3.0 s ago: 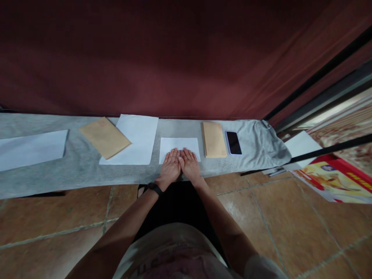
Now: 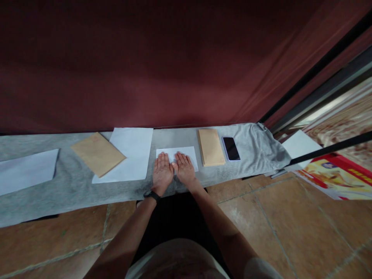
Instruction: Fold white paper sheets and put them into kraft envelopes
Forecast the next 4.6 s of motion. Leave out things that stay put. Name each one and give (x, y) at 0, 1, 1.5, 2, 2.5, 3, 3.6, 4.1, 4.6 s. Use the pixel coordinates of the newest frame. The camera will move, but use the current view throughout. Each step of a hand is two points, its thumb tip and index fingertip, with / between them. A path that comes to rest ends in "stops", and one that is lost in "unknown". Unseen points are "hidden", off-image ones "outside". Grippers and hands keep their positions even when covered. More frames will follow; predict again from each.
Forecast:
left hand: (171, 165)/(166, 155) (182, 163)/(179, 154) (178, 160)/(173, 151) (171, 160)/(165, 151) (171, 160)/(166, 151) unknown
right hand: (173, 164)/(176, 155) (184, 162)/(189, 152) (183, 161)/(189, 152) (182, 159)/(187, 151) (174, 158)/(179, 149) (181, 157)/(189, 149) (181, 164)/(185, 154) (180, 168)/(179, 156) (183, 164)/(189, 155)

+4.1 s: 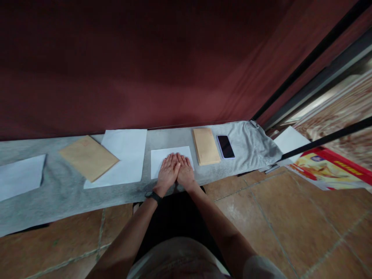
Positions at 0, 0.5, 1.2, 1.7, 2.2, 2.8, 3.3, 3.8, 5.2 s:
left hand: (178, 165)/(176, 155) (169, 166)/(163, 156) (172, 181)/(172, 169) (167, 185)/(162, 172) (168, 180)/(164, 167) (168, 171)/(164, 160) (167, 167)/(163, 156) (170, 163)/(170, 153) (166, 166)/(162, 155)
right hand: (175, 168)/(174, 156) (178, 165)/(184, 154) (175, 178)/(175, 168) (183, 181)/(187, 168) (182, 175)/(186, 165) (176, 170)/(182, 159) (177, 165)/(182, 156) (172, 161)/(174, 152) (175, 159)/(180, 150)

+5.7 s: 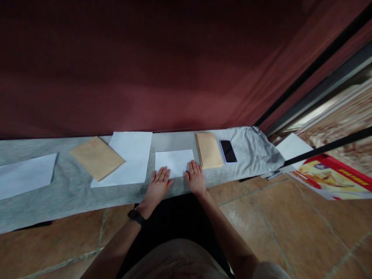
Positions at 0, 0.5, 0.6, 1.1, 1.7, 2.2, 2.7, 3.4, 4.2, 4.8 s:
folded white paper sheet: (175, 164) (175, 164) (175, 164) (175, 163) (170, 148) (174, 166) stops
left hand: (171, 181)/(171, 171) (177, 178)/(181, 171) (178, 177)/(182, 171) (182, 176)/(185, 169) (165, 160)/(161, 166) (172, 182)/(174, 185) (181, 184)/(181, 171) (167, 180)/(161, 169) (168, 180)/(164, 168) (172, 172)/(171, 161)
right hand: (187, 173)/(190, 163) (191, 174)/(195, 165) (192, 173)/(195, 164) (193, 166)/(190, 168) (192, 163)/(186, 165) (192, 170)/(190, 170) (181, 175)/(180, 167) (181, 178)/(187, 166) (185, 177)/(189, 166) (176, 171)/(179, 161)

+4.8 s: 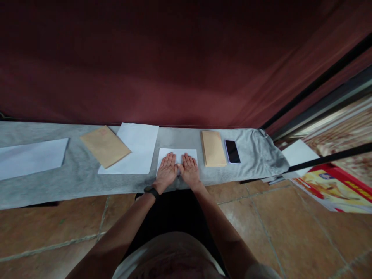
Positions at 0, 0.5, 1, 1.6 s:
left hand: (175, 166)/(175, 156) (169, 165)/(164, 154) (177, 165)/(176, 155) (174, 160)/(173, 151)
right hand: (179, 165)/(183, 156) (186, 164)/(193, 155) (181, 163)/(184, 155) (181, 158)/(186, 151)

